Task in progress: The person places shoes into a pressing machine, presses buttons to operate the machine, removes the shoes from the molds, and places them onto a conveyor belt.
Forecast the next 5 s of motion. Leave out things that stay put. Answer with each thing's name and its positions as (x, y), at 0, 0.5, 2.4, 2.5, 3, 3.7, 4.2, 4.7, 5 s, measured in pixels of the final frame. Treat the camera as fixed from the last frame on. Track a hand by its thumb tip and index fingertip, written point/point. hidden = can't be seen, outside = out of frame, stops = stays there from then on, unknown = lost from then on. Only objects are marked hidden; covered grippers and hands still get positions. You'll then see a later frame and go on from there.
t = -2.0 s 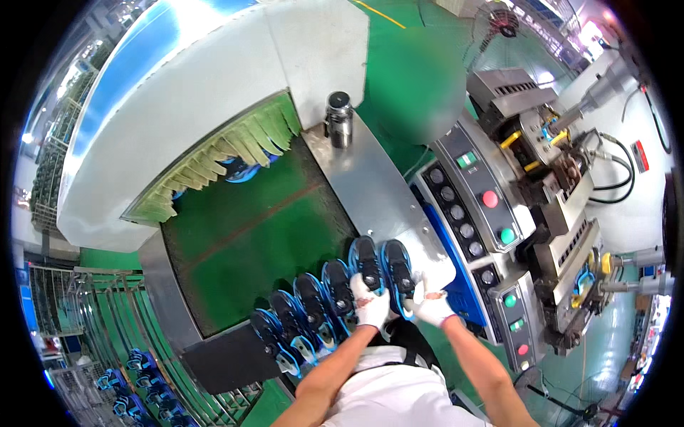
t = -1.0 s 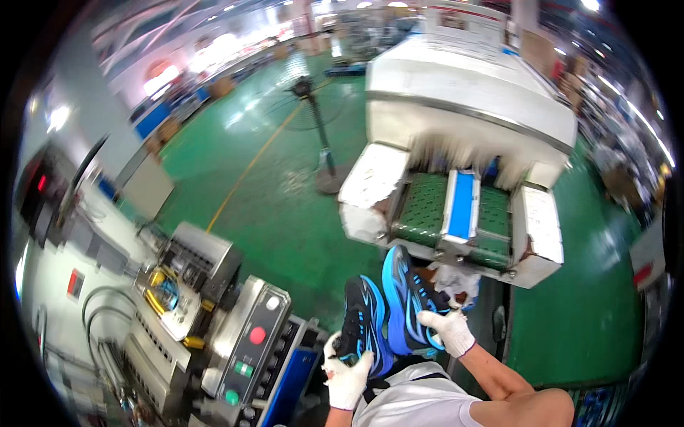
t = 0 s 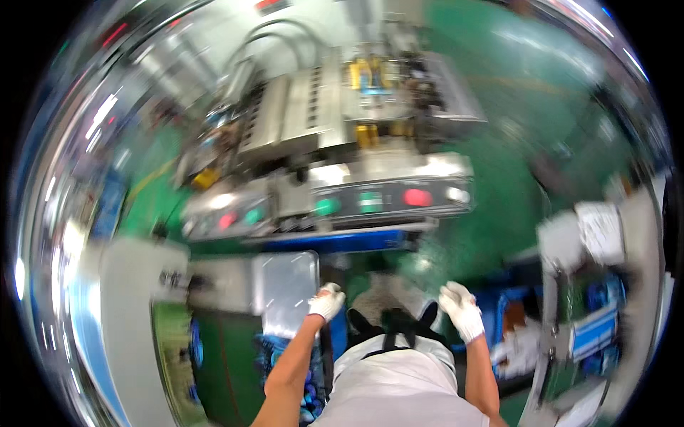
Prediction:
black and blue sneaker: (196, 344) (196, 344) (321, 196) (318, 192) (303, 172) (310, 165) (254, 141) (269, 124) (234, 140)
black and blue sneaker: (371, 79) (371, 79) (371, 79) (371, 79) (250, 134) (241, 137) (272, 307) (298, 318) (289, 327)
left hand: (342, 296)/(335, 288) (225, 354)/(212, 356) (229, 186)/(217, 172) (226, 176)/(216, 160) (246, 153)/(243, 137) (231, 137)/(220, 129) (265, 308)/(249, 308) (300, 316)/(286, 321) (287, 325)/(272, 327)
right hand: (446, 299)/(453, 284) (412, 302)/(422, 287) (340, 202)/(322, 192) (335, 200)/(320, 186) (313, 183)/(310, 167) (332, 185)/(341, 195) (253, 138)/(252, 136) (259, 121)/(264, 121) (265, 214)/(253, 183)

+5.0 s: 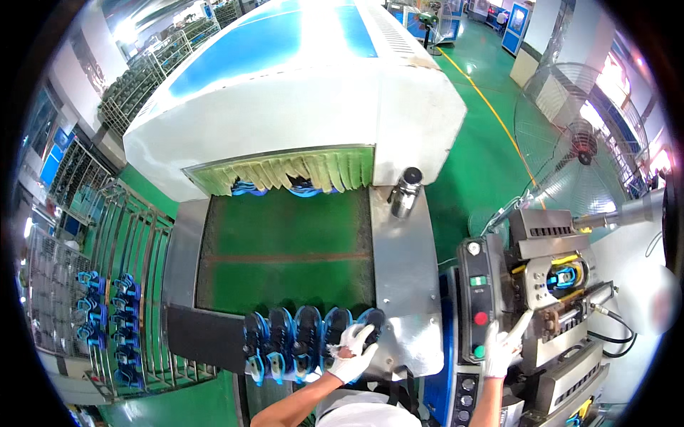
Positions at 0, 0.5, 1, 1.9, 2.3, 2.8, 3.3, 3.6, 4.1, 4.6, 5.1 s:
black and blue sneaker: (366, 333) (371, 342) (371, 342) (371, 342) (371, 342) (371, 342) (371, 342) (371, 342) (376, 331) (389, 340) outside
black and blue sneaker: (248, 189) (248, 189) (254, 192) outside outside outside (547, 407) (550, 415) (550, 415) (550, 415) hidden
black and blue sneaker: (571, 423) (571, 423) (571, 423) (571, 423) (551, 405) (533, 426) (407, 357) (389, 340) (399, 339) (408, 373) outside
left hand: (375, 347)/(370, 328) (265, 202)/(261, 186) (246, 203)/(244, 195) (513, 408)/(532, 398) (532, 407)/(546, 387) (505, 404)/(519, 387) (377, 358)/(368, 332) (381, 359)/(366, 336) (382, 353)/(373, 329) (377, 356)/(373, 333) outside
right hand: (499, 324)/(531, 311) (469, 390)/(499, 378) (418, 401)/(438, 395) outside outside outside (544, 397)/(542, 402) (520, 399)/(542, 398) (391, 364)/(418, 351) (402, 379)/(393, 390) outside

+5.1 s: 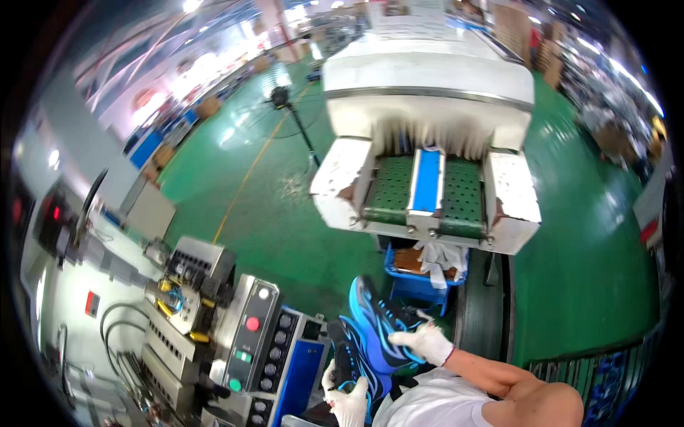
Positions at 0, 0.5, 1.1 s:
black and blue sneaker: (353, 363) (364, 179) (363, 187)
black and blue sneaker: (383, 326) (467, 174) (493, 167)
left hand: (363, 375)/(337, 364) (386, 182)/(367, 161) (390, 173)/(374, 159)
right hand: (389, 341)/(406, 339) (456, 191)/(470, 181) (524, 219)/(539, 201)

